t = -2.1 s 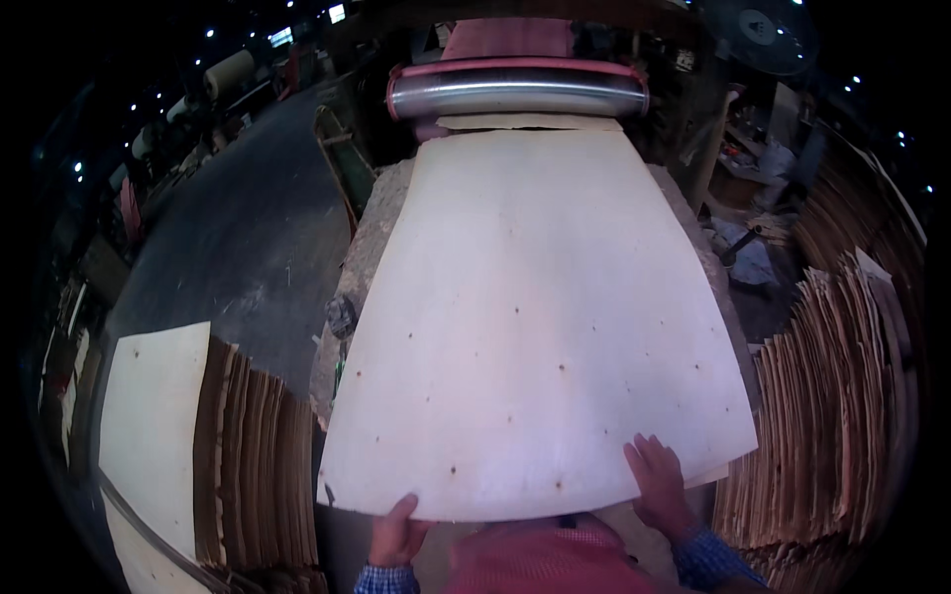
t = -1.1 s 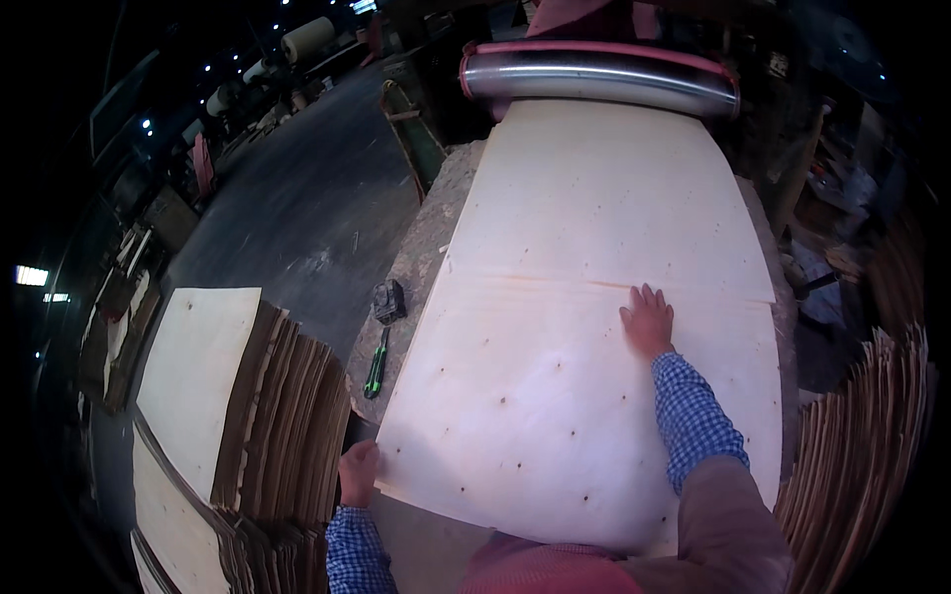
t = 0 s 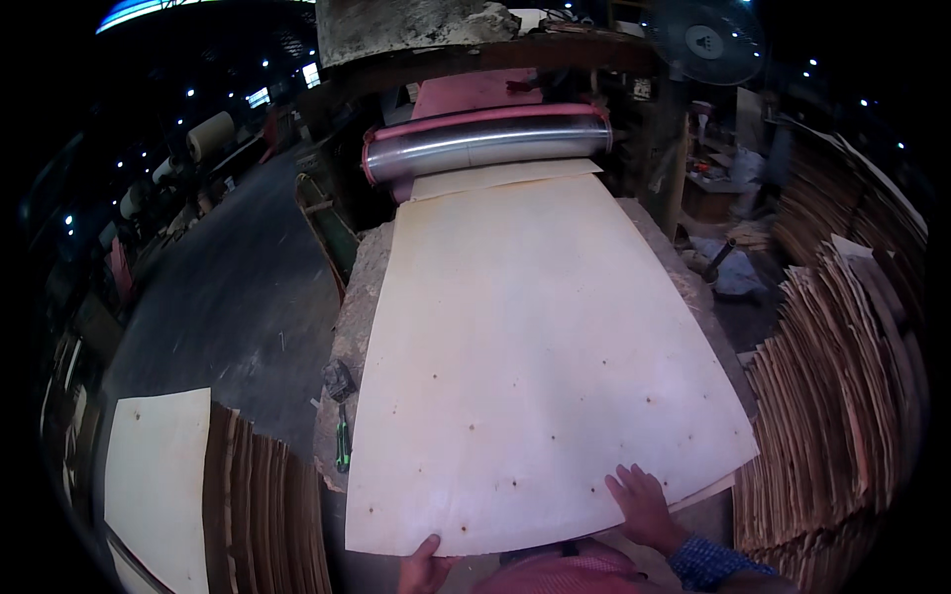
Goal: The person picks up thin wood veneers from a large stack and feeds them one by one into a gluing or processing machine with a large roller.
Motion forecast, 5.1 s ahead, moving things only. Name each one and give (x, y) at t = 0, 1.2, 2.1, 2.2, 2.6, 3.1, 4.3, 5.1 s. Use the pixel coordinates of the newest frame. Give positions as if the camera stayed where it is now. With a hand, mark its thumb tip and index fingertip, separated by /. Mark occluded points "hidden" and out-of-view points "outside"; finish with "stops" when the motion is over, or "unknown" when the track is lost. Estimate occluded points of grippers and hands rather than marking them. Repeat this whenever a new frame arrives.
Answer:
pale wood veneer sheet: (528, 345) (571, 321) (563, 318) stops
left hand: (433, 537)/(436, 521) (426, 535)/(435, 534) stops
right hand: (616, 518)/(609, 480) (598, 527)/(588, 481) unknown

